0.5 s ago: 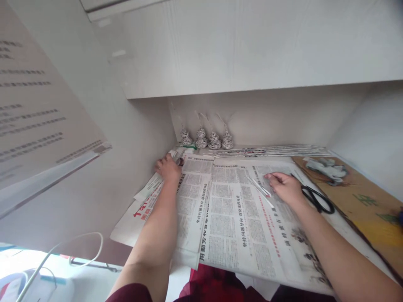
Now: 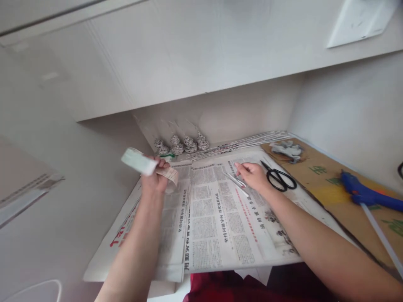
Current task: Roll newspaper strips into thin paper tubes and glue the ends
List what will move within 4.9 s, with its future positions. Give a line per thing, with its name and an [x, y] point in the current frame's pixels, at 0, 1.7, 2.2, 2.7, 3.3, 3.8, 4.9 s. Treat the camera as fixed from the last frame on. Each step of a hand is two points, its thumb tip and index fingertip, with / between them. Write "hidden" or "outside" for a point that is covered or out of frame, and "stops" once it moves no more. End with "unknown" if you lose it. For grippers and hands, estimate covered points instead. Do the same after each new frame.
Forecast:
long newspaper strip: [154, 167] [158, 246] [190, 280] [224, 248] [236, 226] [228, 211] [218, 207]
right hand: [235, 164]/[236, 174] [240, 198]/[238, 197] [237, 187]/[233, 185] [234, 188]/[229, 186] [237, 186]/[231, 182] [230, 180]/[228, 178] [282, 151]/[281, 148]

